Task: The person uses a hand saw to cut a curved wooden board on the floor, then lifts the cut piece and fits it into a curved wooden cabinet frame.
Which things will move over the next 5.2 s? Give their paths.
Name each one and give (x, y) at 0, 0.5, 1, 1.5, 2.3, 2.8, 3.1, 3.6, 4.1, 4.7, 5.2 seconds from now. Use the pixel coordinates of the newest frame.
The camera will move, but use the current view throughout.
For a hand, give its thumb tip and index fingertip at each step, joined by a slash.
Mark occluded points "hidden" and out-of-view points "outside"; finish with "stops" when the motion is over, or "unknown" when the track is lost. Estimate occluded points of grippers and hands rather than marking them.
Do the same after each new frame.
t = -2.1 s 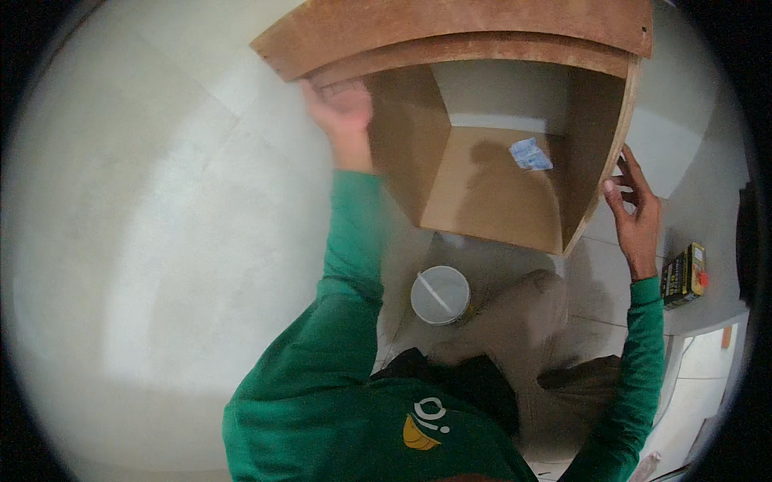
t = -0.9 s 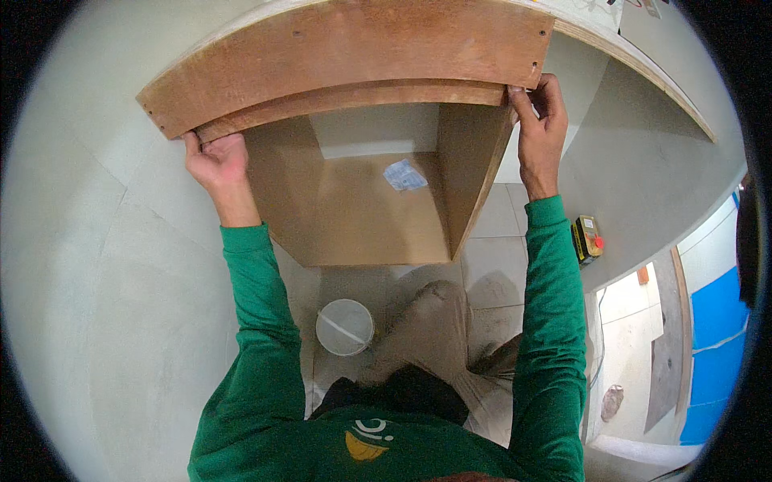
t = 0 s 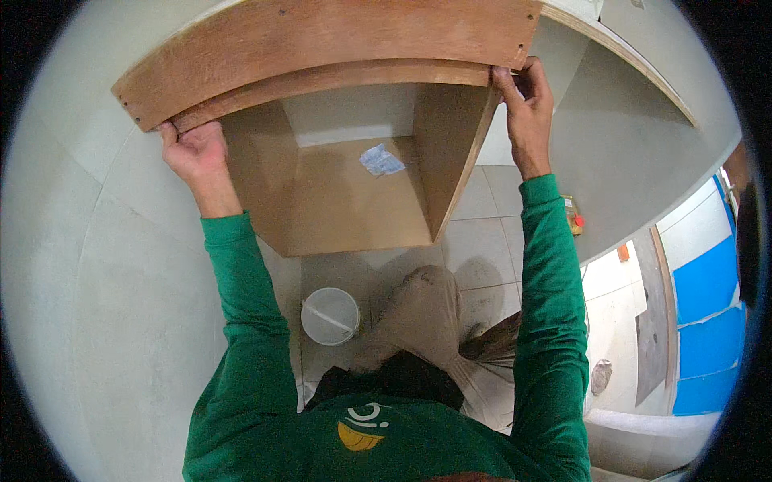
short reddish-brown plywood board: (330, 76) (340, 75) (340, 75) (341, 68) (344, 67) (344, 67) (343, 67) (343, 67) (344, 68) (349, 65) (337, 69)
left hand: (162, 119)/(168, 96) (157, 124)/(165, 99) (165, 122)/(183, 101) (181, 132)/(198, 110) (170, 112)/(186, 96) (172, 109)/(189, 93) (172, 108)/(188, 91) (174, 109)/(207, 76) (189, 82)/(207, 54) (170, 108)/(194, 70) (164, 119)/(179, 100)
right hand: (493, 68)/(502, 71) (490, 87)/(499, 66) (494, 133)/(506, 95) (496, 131)/(508, 93) (497, 130)/(508, 92) (511, 128)/(512, 91) (512, 129)/(512, 91) (514, 127)/(512, 91) (509, 128)/(512, 91) (502, 129)/(510, 94) (508, 123)/(511, 91)

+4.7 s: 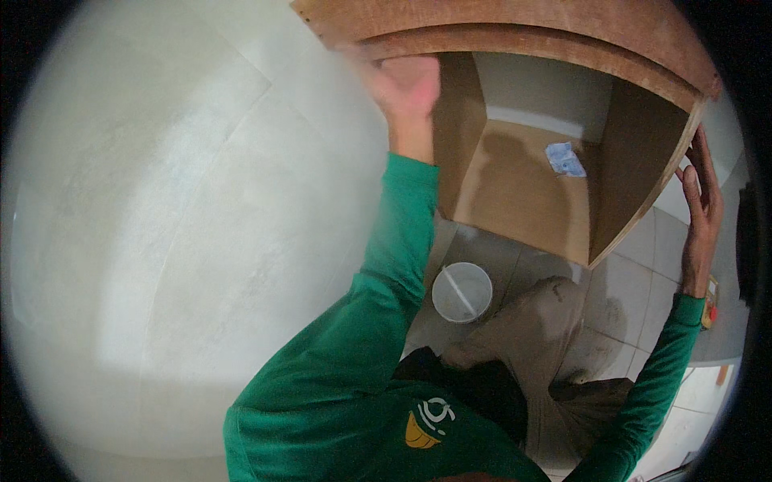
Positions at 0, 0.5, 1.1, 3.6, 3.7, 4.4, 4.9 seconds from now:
short reddish-brown plywood board: (543, 43) (531, 46) (533, 52) hidden (534, 50) (530, 54) (539, 56)
left hand: (348, 40)/(376, 11) (342, 51)/(360, 38) (332, 57)/(344, 45) unknown
right hand: (683, 170)/(695, 132) (690, 164)/(696, 129) (682, 99)/(690, 129) (686, 127)/(693, 138) (679, 133)/(686, 143) (679, 105)/(647, 102) (693, 108)/(645, 81)

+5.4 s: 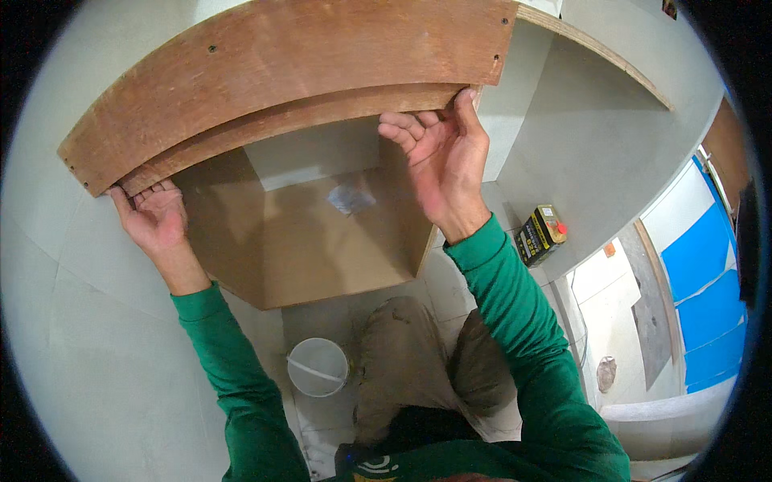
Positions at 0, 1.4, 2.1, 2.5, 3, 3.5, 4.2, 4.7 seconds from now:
short reddish-brown plywood board: (289, 116) (287, 117) (287, 115) (286, 119) (285, 115) (286, 114) (290, 112) (278, 130)
left hand: (113, 188)/(120, 170) (111, 187)/(121, 168) (110, 187)/(122, 167) (111, 187)/(120, 166) (112, 187)/(120, 167) (108, 191)/(124, 165) (119, 183)/(125, 168) (129, 197)/(133, 177)
right hand: (475, 87)/(421, 84) (475, 86)/(416, 83) (475, 86)/(416, 80) (474, 85)/(417, 84) (479, 85)/(417, 85) (474, 86)/(413, 87) (454, 89)/(413, 102) (443, 112)/(418, 125)

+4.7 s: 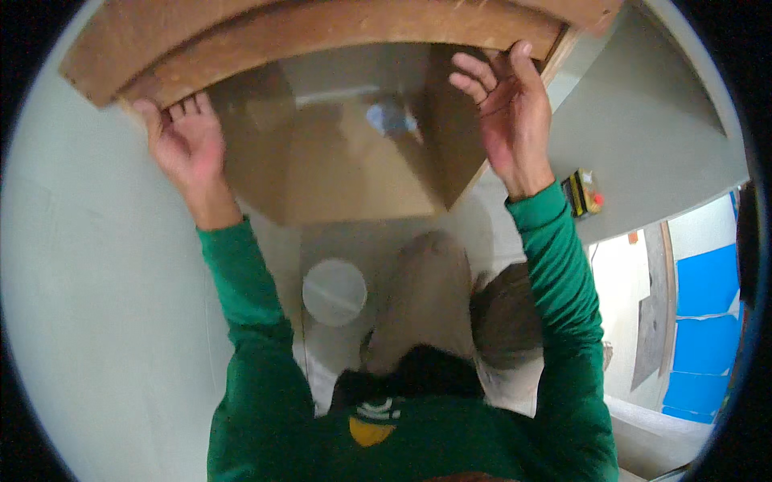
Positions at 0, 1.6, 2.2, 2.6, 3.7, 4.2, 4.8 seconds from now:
short reddish-brown plywood board: (338, 27) (661, 375) hidden hidden hidden hidden hidden
left hand: (143, 105)/(150, 84) (558, 315)/(554, 311) (706, 354)/(713, 324) unknown
right hand: (531, 47)/(498, 53) (662, 397)/(660, 405) unknown

